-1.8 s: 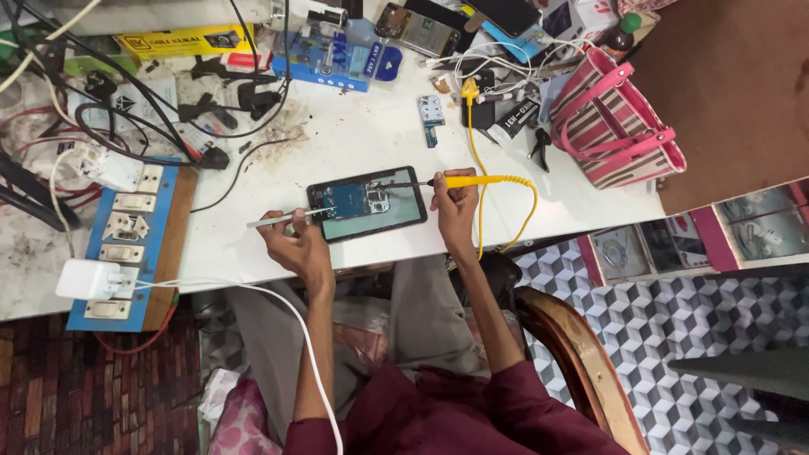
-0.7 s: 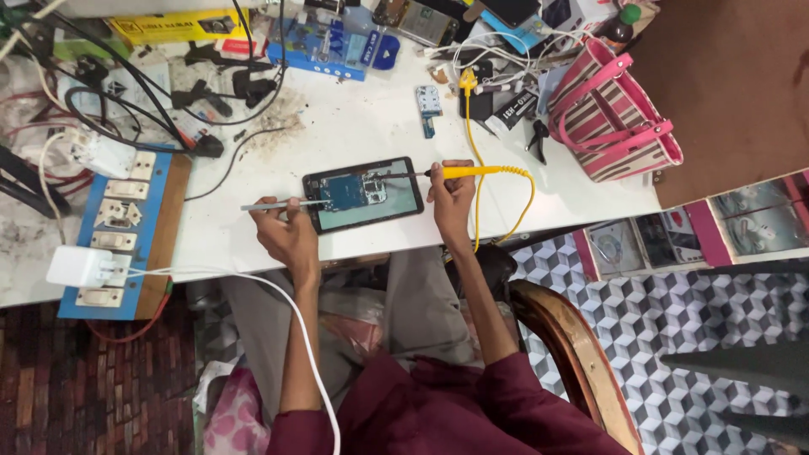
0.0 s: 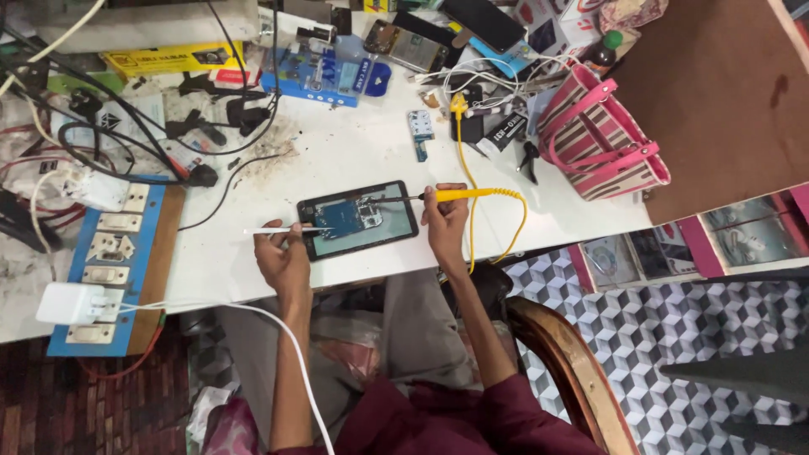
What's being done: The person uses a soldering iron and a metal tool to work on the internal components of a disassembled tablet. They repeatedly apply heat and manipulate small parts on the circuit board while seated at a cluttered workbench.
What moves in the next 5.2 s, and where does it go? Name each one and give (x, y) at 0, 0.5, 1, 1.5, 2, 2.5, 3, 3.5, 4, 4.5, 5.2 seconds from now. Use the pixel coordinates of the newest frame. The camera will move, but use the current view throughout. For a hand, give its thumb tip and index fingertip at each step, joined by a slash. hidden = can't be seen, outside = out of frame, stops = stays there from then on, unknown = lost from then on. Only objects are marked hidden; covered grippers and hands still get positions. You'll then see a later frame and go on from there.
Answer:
left hand: (297, 227)/(280, 221) (307, 222)/(289, 216) (302, 223)/(288, 222) (309, 225)/(295, 224) (312, 224)/(298, 224) (311, 222)/(297, 223) (312, 220)/(298, 220) (313, 223)/(298, 222) (312, 221)/(297, 221) (306, 222)/(290, 223) (305, 220)/(291, 220)

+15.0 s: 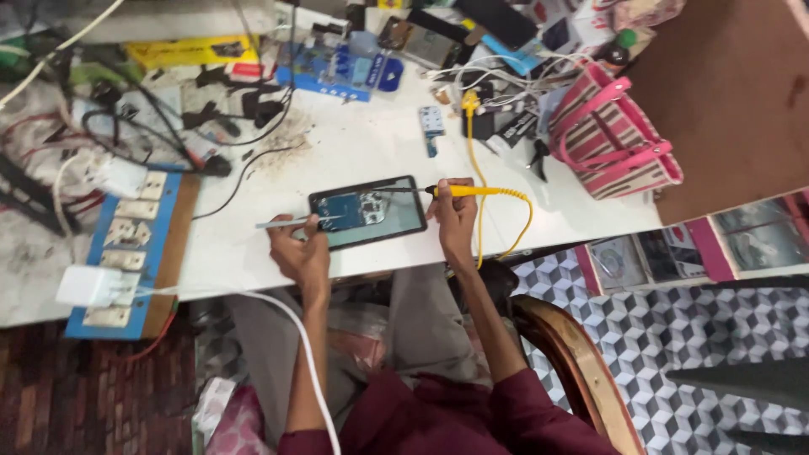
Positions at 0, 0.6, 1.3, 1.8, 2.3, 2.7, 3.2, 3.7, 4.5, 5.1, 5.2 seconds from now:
yellow soldering iron: (460, 191) (474, 200) (467, 193) (452, 207) (450, 208) (449, 210) (451, 208) (453, 208) (456, 210) stops
right hand: (441, 183)/(441, 187) (462, 187)/(460, 193) (457, 184)/(460, 176) (426, 204)/(433, 199) (424, 205)/(432, 204) (423, 206)/(430, 205) (427, 205)/(434, 205) (428, 206)/(435, 204) (434, 207)/(442, 206) stops

